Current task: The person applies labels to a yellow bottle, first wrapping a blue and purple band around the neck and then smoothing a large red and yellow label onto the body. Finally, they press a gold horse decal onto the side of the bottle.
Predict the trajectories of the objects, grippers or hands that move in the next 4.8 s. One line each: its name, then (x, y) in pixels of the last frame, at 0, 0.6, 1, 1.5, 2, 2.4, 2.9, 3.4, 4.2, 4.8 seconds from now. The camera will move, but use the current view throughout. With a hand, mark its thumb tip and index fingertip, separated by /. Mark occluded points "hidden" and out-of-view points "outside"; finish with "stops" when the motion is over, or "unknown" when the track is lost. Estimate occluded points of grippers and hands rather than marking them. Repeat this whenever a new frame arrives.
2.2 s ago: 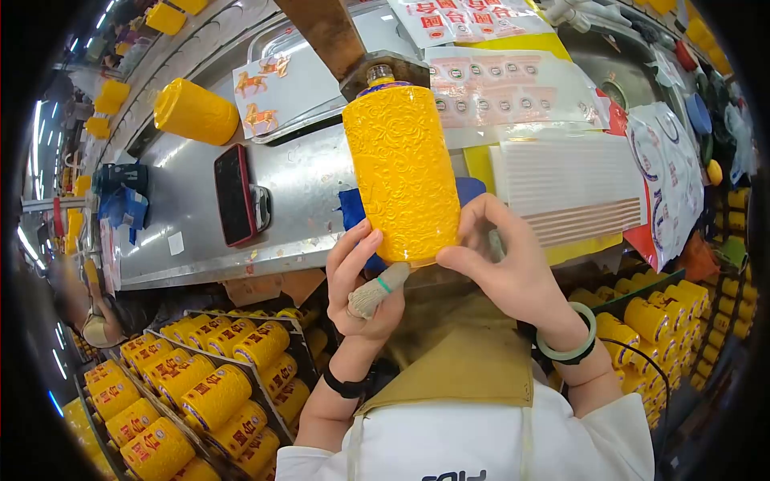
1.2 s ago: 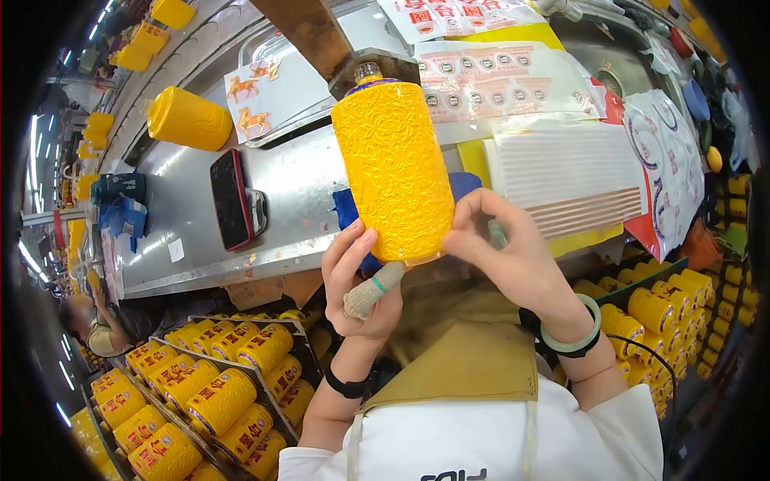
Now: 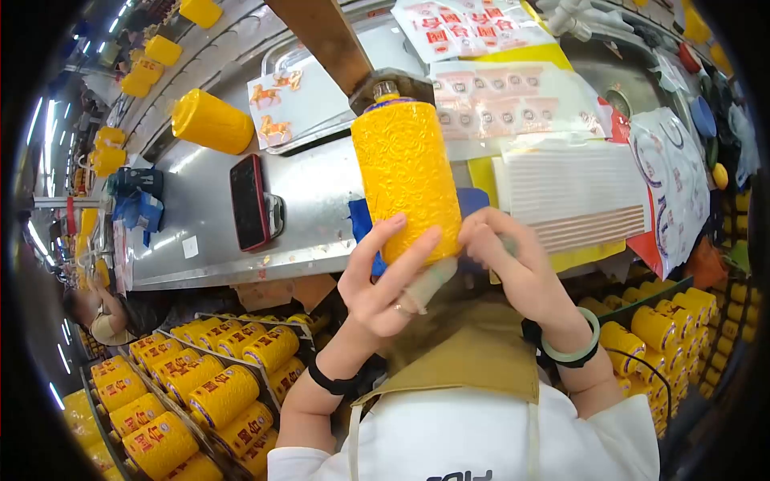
green and black scraper: (508, 245) (548, 232) (544, 238) (551, 230) (524, 253) (521, 261) (528, 275) (575, 314) (589, 342) (501, 350)
left hand: (432, 263)/(436, 264) (414, 283)/(421, 268) (403, 274)/(413, 267) (418, 283)/(426, 251) (441, 274)/(432, 264) (435, 274)/(434, 259) (429, 282)/(424, 265) (417, 289)/(412, 266) (255, 377)/(213, 372) unknown
right hand: (472, 234)/(460, 243) (560, 174)/(540, 177) (558, 177)/(533, 180) (565, 172)/(540, 174) (535, 193)/(511, 192) (530, 201)/(508, 202) (544, 216)/(515, 225) (603, 261)/(567, 261) (632, 306)/(599, 296) (473, 349)/(466, 341)

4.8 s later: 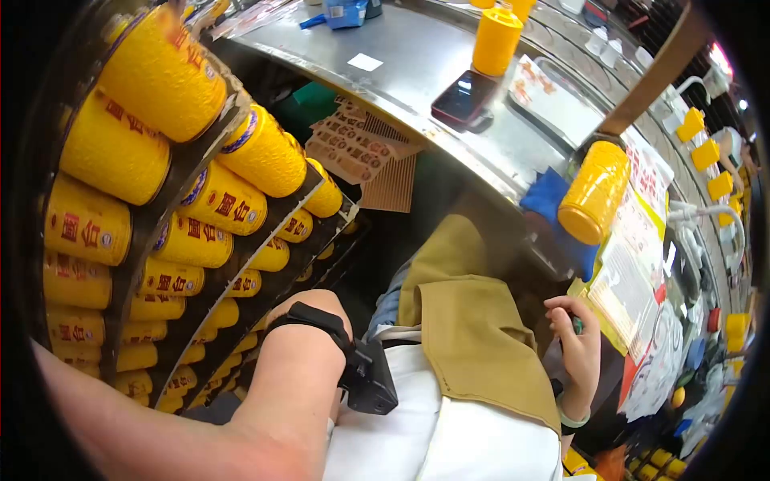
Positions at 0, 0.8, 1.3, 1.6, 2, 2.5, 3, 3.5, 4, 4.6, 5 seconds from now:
yellow embossed bottle: (594, 191) (594, 191) (594, 191) (603, 193) (605, 190) (598, 193) (601, 192) (601, 192) (597, 193) (611, 182) (602, 189)
green and black scraper: (575, 325) hidden hidden hidden hidden hidden hidden hidden hidden (658, 208) (644, 227)
red Chinese character label: hidden hidden (659, 185) (659, 185) (659, 185) (660, 183) (666, 213) (662, 225) (662, 263) (641, 165) (624, 179)
right hand: (557, 312)/(551, 306) (518, 277)/(523, 257) (525, 301)/(527, 284) (610, 308)/(605, 291) (657, 209)/(656, 203) (650, 208)/(650, 202) (663, 227)/(662, 223) (660, 227)/(661, 237) (663, 268)/(666, 275) (640, 191)/(637, 180) (627, 209)/(625, 199)

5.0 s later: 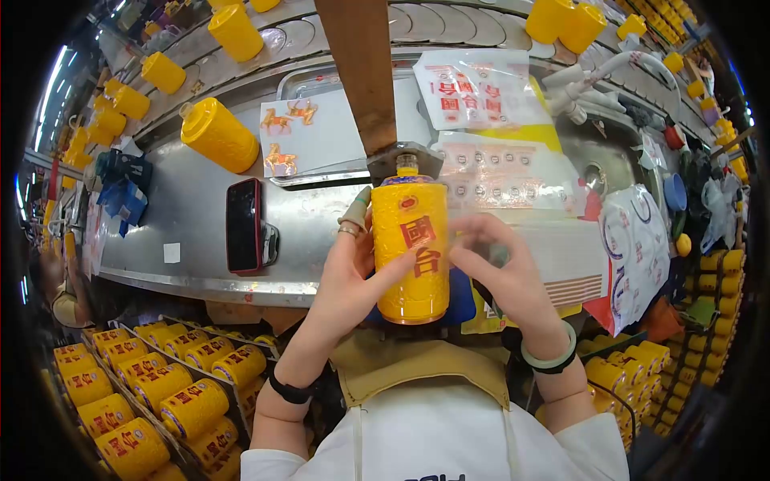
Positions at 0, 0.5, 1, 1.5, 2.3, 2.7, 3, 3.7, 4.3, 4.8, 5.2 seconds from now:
green and black scraper: (497, 254) (467, 190) (466, 191) (470, 197) (480, 224) (474, 228) (473, 227) (475, 228) (473, 227) (472, 224) (468, 195)
left hand: (412, 256)/(376, 188) (423, 270)/(388, 192) (428, 265)/(388, 192) (424, 259)/(388, 191) (398, 224)/(377, 184) stops
right hand: (456, 255)/(451, 233) (419, 198)/(443, 167) (414, 202)/(434, 176) (416, 200)/(435, 181) (437, 216)/(445, 188) (426, 226)/(437, 185) (425, 223)/(438, 185) (427, 224)/(438, 185) (428, 220)/(436, 186) (429, 221)/(437, 185) (422, 196)/(430, 183)

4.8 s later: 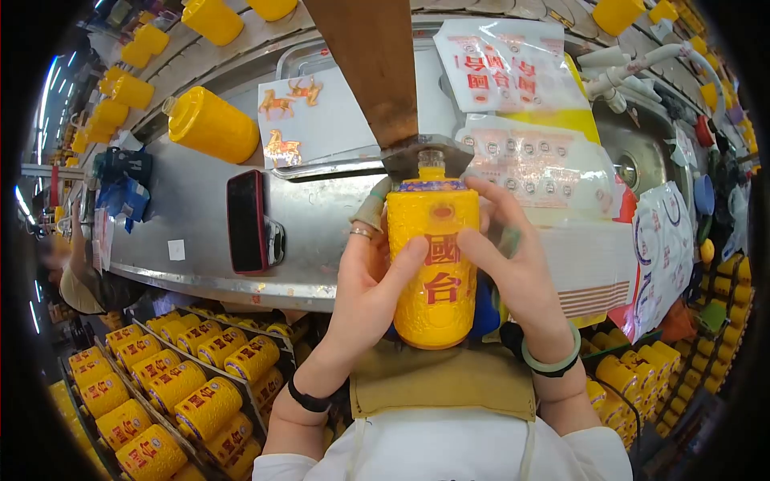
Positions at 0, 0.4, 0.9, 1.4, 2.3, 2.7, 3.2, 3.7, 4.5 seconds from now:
green and black scraper: (508, 240) (506, 207) (515, 139) (497, 181) (502, 181) (487, 185) (525, 177) (522, 206) (501, 245)
red Chinese character label: (442, 257) (442, 256) (441, 257) (439, 258) (453, 269) (453, 272) (454, 266) (449, 263) (440, 256)
left hand: (423, 240)/(394, 184) (442, 255)/(401, 182) (442, 252)/(397, 182) (430, 241)/(392, 178) (444, 211)/(399, 182) (441, 215)/(394, 182) (445, 211)/(394, 187) (450, 201)/(395, 172) (428, 243)/(402, 190)
right hand: (457, 237)/(467, 187) (450, 207)/(459, 187) (518, 153)/(510, 98) (507, 153)/(487, 138) (520, 161)/(499, 118) (498, 167)/(459, 125) (530, 156)/(516, 122) (548, 191)/(539, 161) (452, 244)/(470, 189)

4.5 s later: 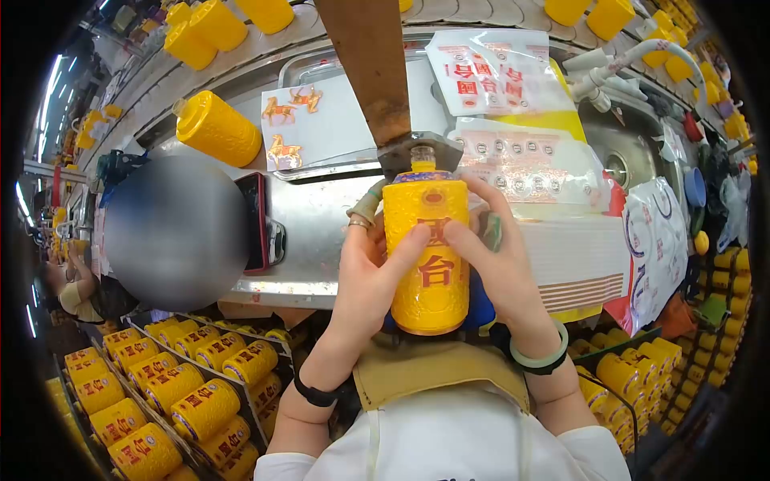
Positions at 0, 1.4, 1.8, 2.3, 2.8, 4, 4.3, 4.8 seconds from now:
green and black scraper: (491, 231) (491, 228) (489, 223) (489, 252) (490, 254) (497, 221) (485, 220) (459, 280)
left hand: (422, 228)/(397, 184) (423, 229)/(402, 183) (419, 222)/(399, 184) (430, 268)/(387, 196) (427, 273)/(387, 199) (441, 277)/(392, 198) (411, 259)/(385, 198) (402, 254)/(386, 202)
right hand: (444, 230)/(460, 182) (443, 233)/(459, 184) (441, 222)/(456, 179) (443, 272)/(466, 196) (445, 272)/(464, 197) (516, 218)/(496, 162) (496, 225)/(482, 183) (476, 319)/(458, 317)

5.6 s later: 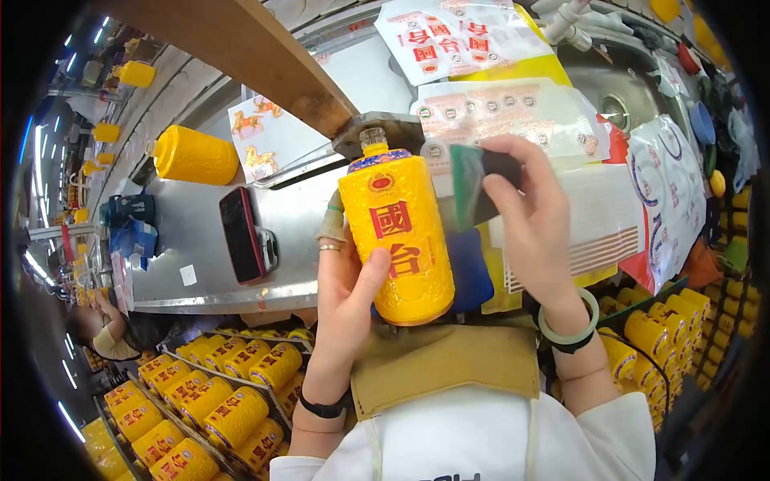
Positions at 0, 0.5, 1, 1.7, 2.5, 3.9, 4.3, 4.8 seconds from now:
yellow embossed bottle: (397, 238) (399, 239) (397, 240) (395, 241) (395, 243) (376, 245) (381, 240) (379, 239)
green and black scraper: (482, 184) (472, 222) (477, 222) (472, 214) (478, 211) (432, 113) (464, 163) (447, 152)
left hand: (384, 248)/(353, 195) (377, 248)/(349, 197) (378, 249)/(349, 197) (382, 252)/(355, 193) (377, 250)/(353, 192) (419, 297)/(378, 215) (427, 285)/(384, 219) (393, 271)/(360, 229)
right hand: (485, 183)/(485, 150) (429, 249)/(440, 216) (432, 263)/(439, 219) (425, 237)/(439, 217) (446, 234)/(451, 204) (436, 115)/(415, 71) (476, 149)/(461, 118) (455, 150)/(448, 114)

